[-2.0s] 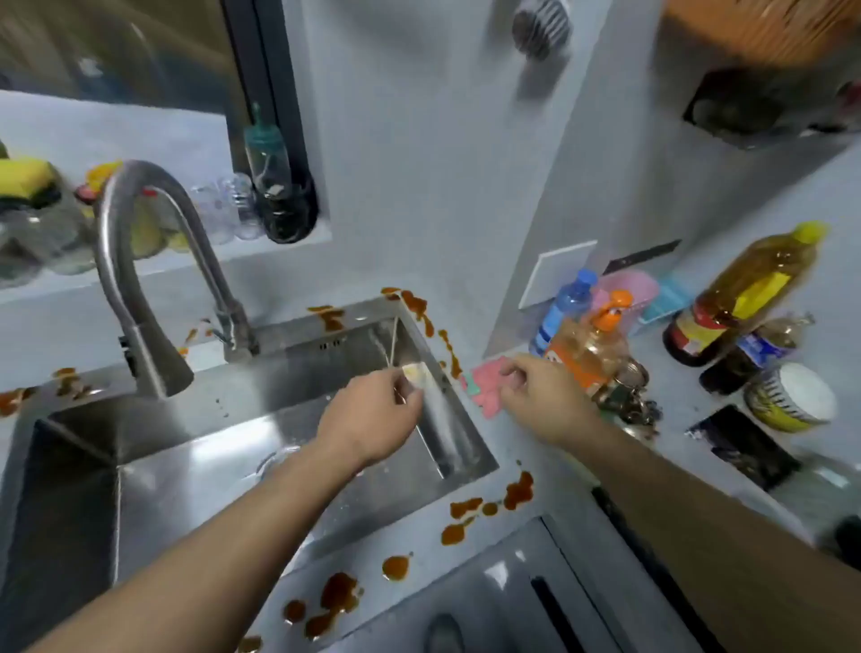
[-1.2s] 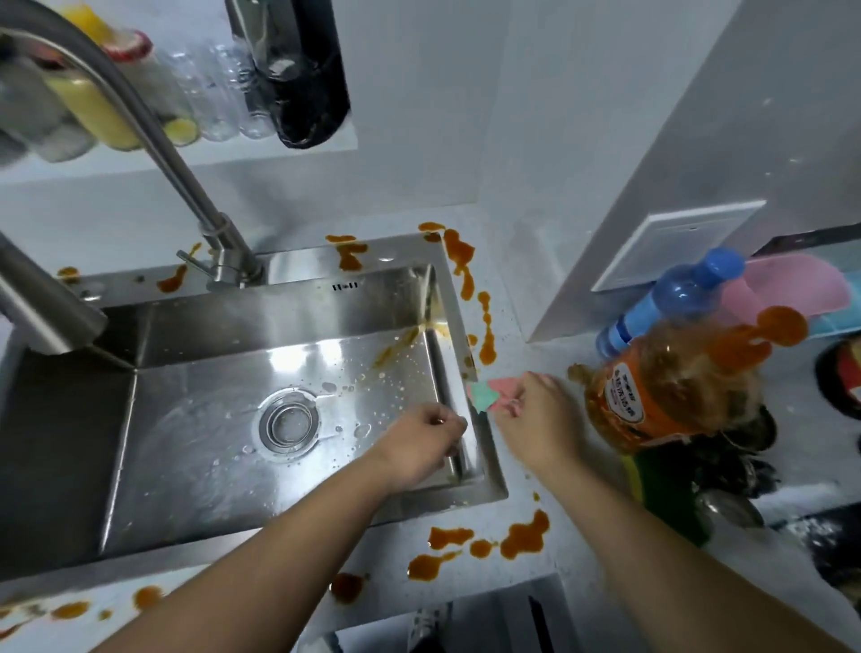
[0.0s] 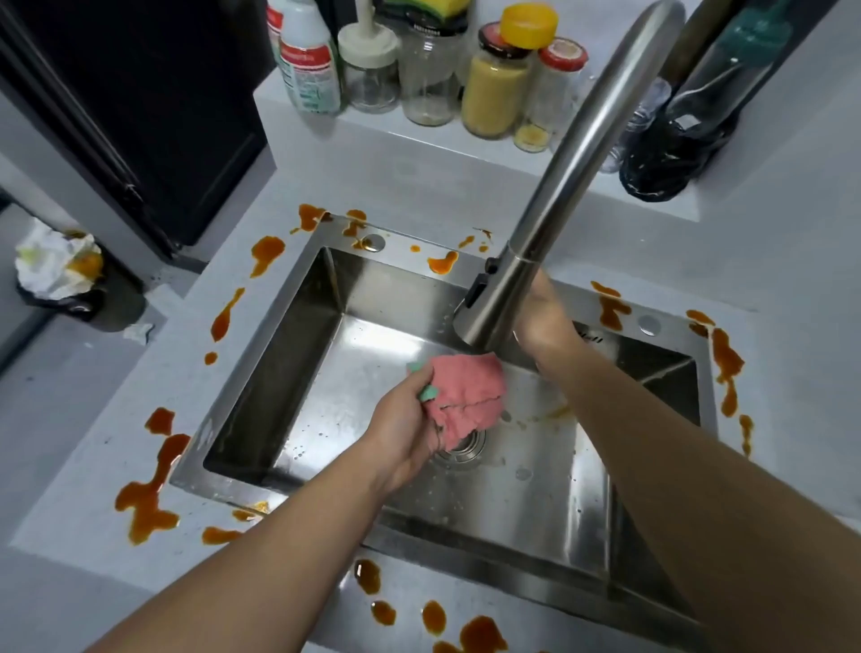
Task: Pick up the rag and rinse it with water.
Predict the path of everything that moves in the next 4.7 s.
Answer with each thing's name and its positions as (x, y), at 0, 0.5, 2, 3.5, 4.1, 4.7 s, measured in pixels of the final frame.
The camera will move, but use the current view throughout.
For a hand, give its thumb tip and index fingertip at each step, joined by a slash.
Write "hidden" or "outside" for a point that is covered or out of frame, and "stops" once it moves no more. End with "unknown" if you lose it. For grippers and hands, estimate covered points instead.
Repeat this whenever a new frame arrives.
pink and green rag: (464, 394) (468, 386) (437, 385) (452, 413) (541, 412) (566, 445)
left hand: (430, 370)/(463, 381) (439, 367)/(482, 371) (430, 356)/(468, 376) (435, 388)/(462, 389) (489, 396)/(521, 427) (507, 417)/(522, 437)
right hand: (504, 290)/(505, 265) (506, 291)/(502, 268) (434, 371)/(416, 376) (490, 273)/(482, 277) (526, 403)/(516, 401) (541, 415)/(536, 452)

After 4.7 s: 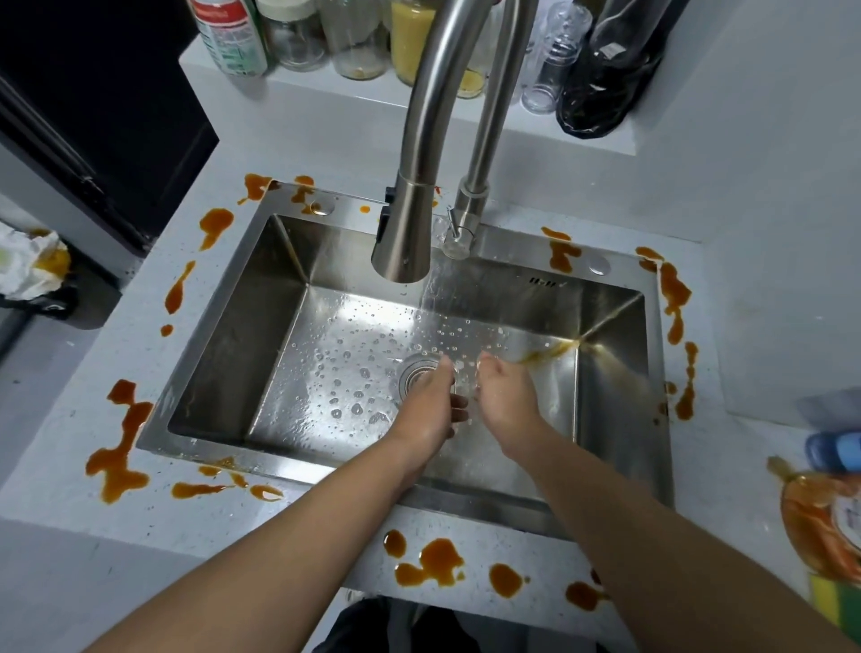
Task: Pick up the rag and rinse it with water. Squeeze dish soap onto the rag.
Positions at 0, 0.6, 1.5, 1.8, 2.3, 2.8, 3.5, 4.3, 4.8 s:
pink and green rag: (510, 379) (538, 413) (744, 484) (786, 514) outside outside outside (641, 413) (606, 402)
left hand: (446, 355)/(467, 375) (525, 412)/(529, 402) (787, 449)/(740, 449) (792, 502)/(829, 524) outside outside outside (626, 388)/(647, 390) (588, 364)/(571, 377)
right hand: (484, 352)/(478, 386) (538, 419)/(536, 389) (771, 495)/(768, 489) (827, 542)/(835, 516) outside outside outside (717, 386)/(653, 384) (642, 400)/(614, 388)

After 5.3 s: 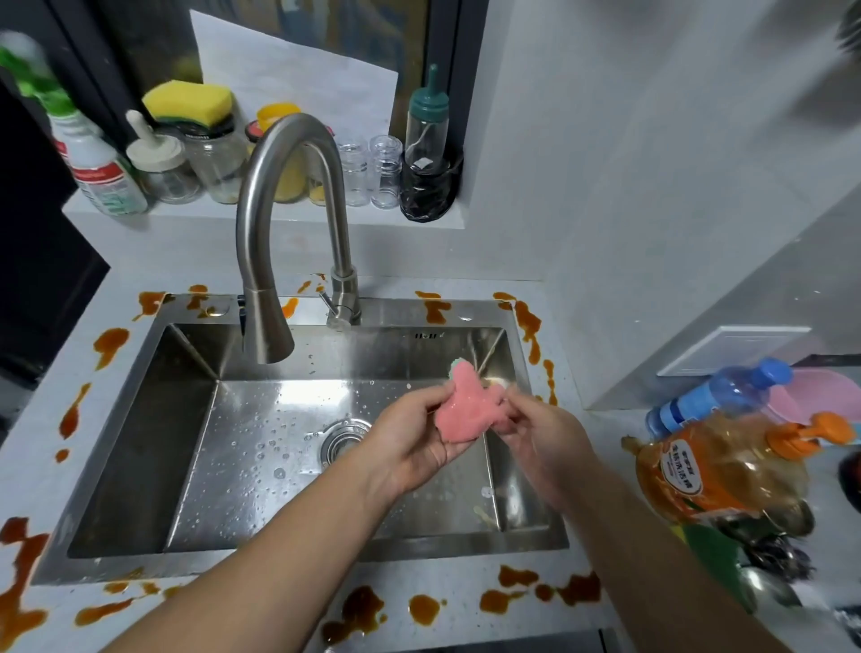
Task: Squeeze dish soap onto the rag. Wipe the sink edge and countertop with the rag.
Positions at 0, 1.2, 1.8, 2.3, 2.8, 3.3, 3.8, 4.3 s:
pink and green rag: (468, 407) (452, 376) (434, 372) (442, 380) (444, 375) (431, 384) (452, 380) (447, 359)
left hand: (455, 389)/(474, 396) (427, 358)/(478, 370) (430, 357)/(465, 362) (427, 357)/(462, 358) (436, 373)/(457, 373) (395, 368)/(410, 369) (422, 384)/(416, 376) (438, 367)/(449, 366)
right hand: (507, 390)/(490, 416) (464, 368)/(432, 370) (449, 390)/(421, 377) (458, 384)/(427, 375) (460, 367)/(438, 371) (475, 359)/(459, 362) (476, 363)/(466, 361) (452, 351)/(448, 342)

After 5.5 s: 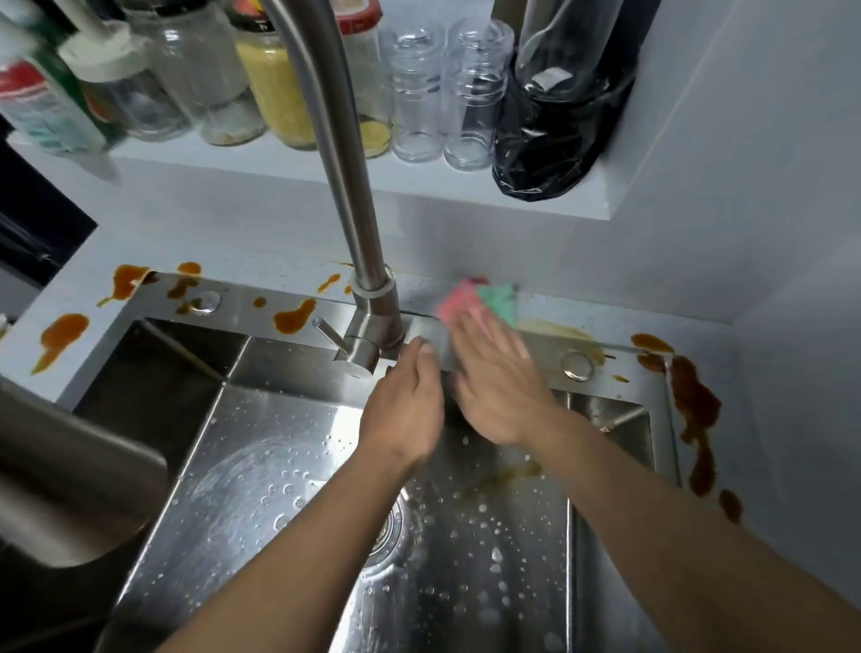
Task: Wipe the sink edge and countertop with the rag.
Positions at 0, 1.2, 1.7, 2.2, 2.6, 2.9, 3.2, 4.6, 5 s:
pink and green rag: (476, 304) (549, 318) (669, 348) (687, 355) (726, 398) (737, 375) (736, 408) (749, 468) (777, 529)
left hand: (423, 340)/(441, 352) (488, 373)/(476, 358) (532, 344)/(517, 302) (541, 353)/(517, 304) (546, 357)/(520, 307) (544, 370)/(528, 328) (583, 531)/(579, 512) outside outside
right hand: (454, 362)/(458, 303) (495, 395)/(512, 315) (599, 385)/(630, 332) (613, 372)/(650, 331) (642, 411)/(685, 373) (654, 390)/(695, 354) (647, 416)/(693, 378) (660, 473)/(714, 430) (672, 540)/(730, 492)

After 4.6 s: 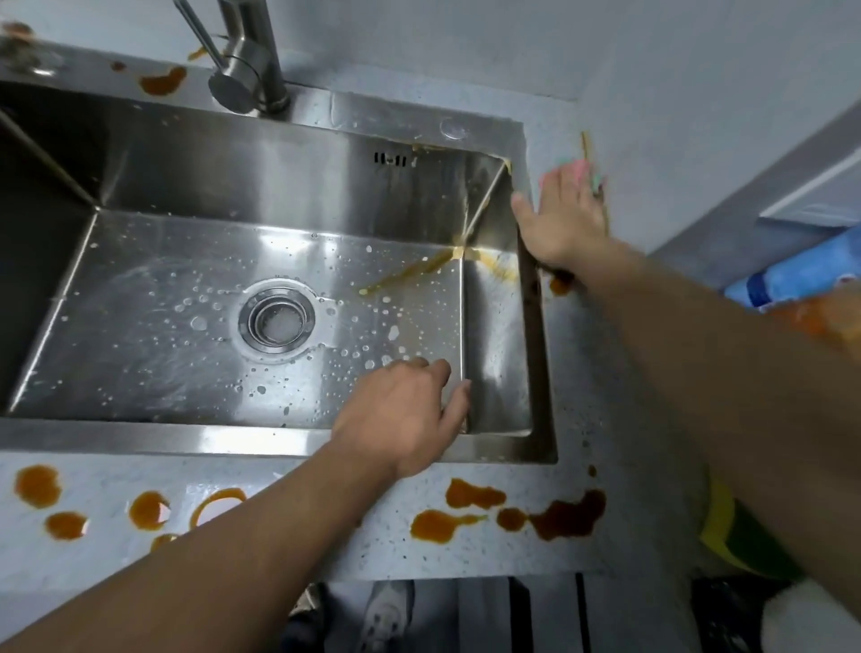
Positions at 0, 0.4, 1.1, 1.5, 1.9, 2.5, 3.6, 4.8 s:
pink and green rag: (580, 180) (594, 211) (595, 206) (589, 302) (588, 353) (575, 262) (625, 327) (567, 446)
left hand: (468, 378)/(442, 396) (468, 376)/(443, 393) (471, 375)/(445, 391) (470, 375)/(441, 401) (468, 373)/(439, 403) (467, 375)/(437, 407) (468, 378)/(436, 406) (477, 409)/(446, 429)
right hand: (518, 193)/(559, 167) (524, 232)/(568, 205) (520, 221)/(568, 199) (534, 330)/(562, 283) (545, 393)/(555, 337) (520, 292)/(542, 249) (552, 333)/(597, 304) (542, 518)/(535, 435)

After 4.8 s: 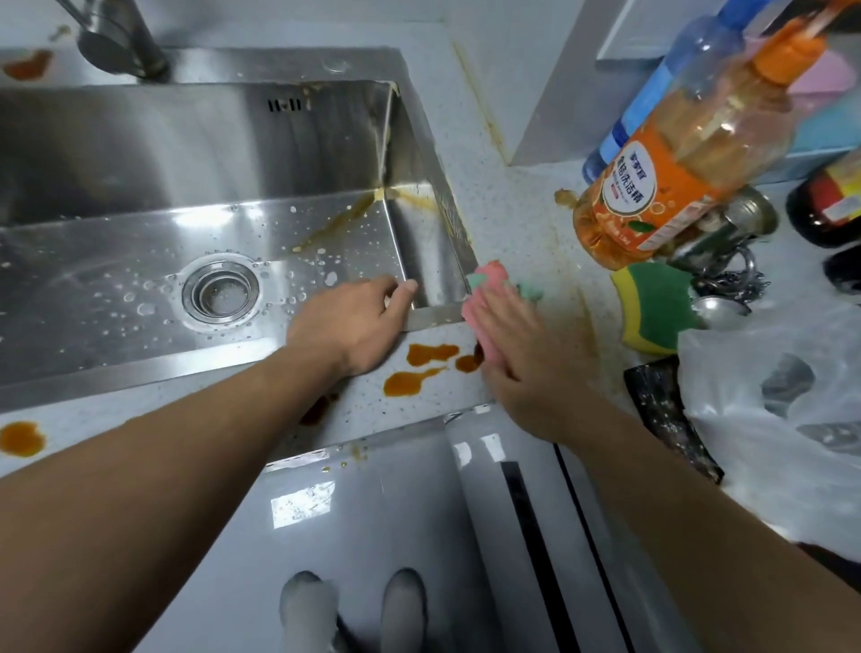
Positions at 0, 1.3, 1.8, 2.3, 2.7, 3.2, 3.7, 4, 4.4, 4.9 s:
pink and green rag: (495, 289) (548, 315) (435, 306) (458, 307) (428, 309) (362, 341) (222, 336) (173, 293) (102, 367) (113, 249)
left hand: (412, 277)/(395, 311) (403, 275)/(389, 307) (388, 271)/(389, 294) (249, 389)/(236, 363) (244, 395)/(232, 355) (203, 402)/(213, 347) outside outside outside outside
right hand: (490, 352)/(470, 293) (525, 357)/(529, 305) (428, 362)/(422, 307) (457, 353)/(455, 300) (427, 354)/(421, 307) (336, 414)/(361, 336) (156, 384)/(169, 334) (201, 291)/(178, 288) (71, 427)/(112, 379) (101, 207)/(85, 221)

